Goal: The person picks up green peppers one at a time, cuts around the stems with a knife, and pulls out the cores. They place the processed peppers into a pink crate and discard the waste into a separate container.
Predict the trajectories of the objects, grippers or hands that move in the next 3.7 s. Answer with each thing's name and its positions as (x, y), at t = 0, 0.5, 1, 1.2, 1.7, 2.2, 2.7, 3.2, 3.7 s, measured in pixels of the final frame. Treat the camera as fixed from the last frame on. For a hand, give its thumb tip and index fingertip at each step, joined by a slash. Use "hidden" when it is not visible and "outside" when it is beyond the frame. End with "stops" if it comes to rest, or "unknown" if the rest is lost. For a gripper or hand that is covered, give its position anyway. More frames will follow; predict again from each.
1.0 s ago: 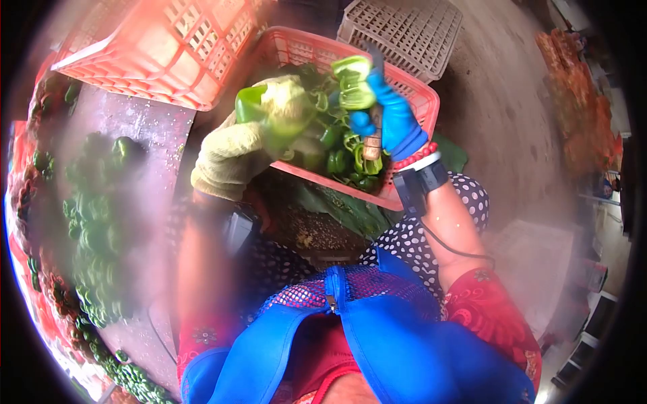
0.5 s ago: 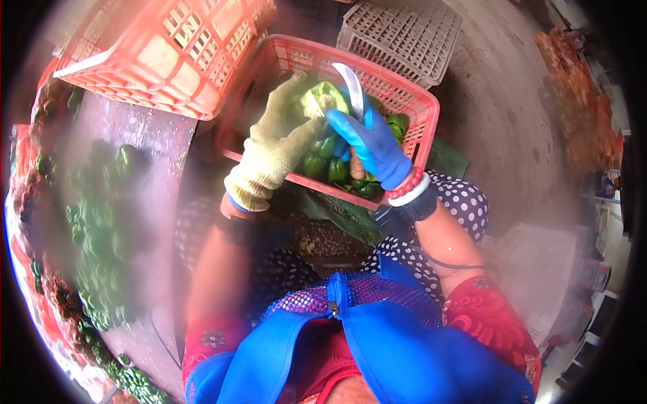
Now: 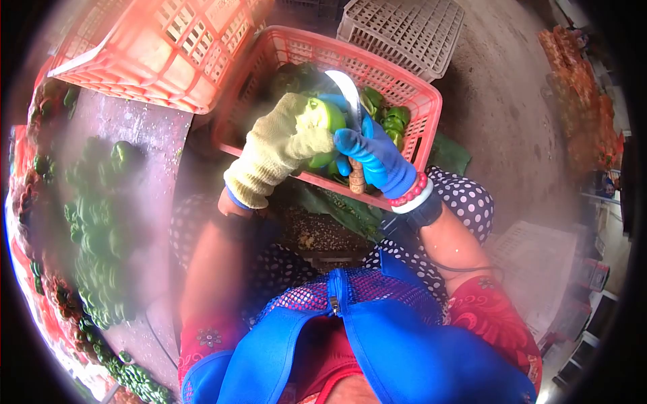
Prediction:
curved knife with wooden handle: (355, 126) (352, 120) (367, 114) (373, 97) (347, 131) (317, 136) (337, 122) (343, 125) (342, 145)
cut-open green pepper: (323, 121) (324, 128) (348, 106) (346, 114) hidden hidden hidden hidden hidden
pale pepper core: (310, 116) (287, 108) (262, 100) hidden hidden hidden hidden hidden hidden
whole green pepper: (124, 157) (124, 157) (124, 157) (124, 157) (125, 154) (156, 133) (295, 113) (314, 106) (288, 85)
left hand: (330, 131)/(320, 111) (309, 106)/(319, 112) (232, 82)/(276, 83) (150, 161)/(184, 157) (128, 159)/(105, 150) (146, 153)/(159, 127) (306, 129)/(308, 114) (325, 122)/(312, 108) (293, 97)/(287, 84)
right hand: (335, 132)/(322, 99) (335, 128)/(312, 103) (370, 92)/(326, 87) (350, 109)/(357, 90) (348, 98)/(325, 94) (291, 149)/(285, 128) (332, 135)/(326, 89) (335, 135)/(348, 86) (332, 145)/(344, 100)

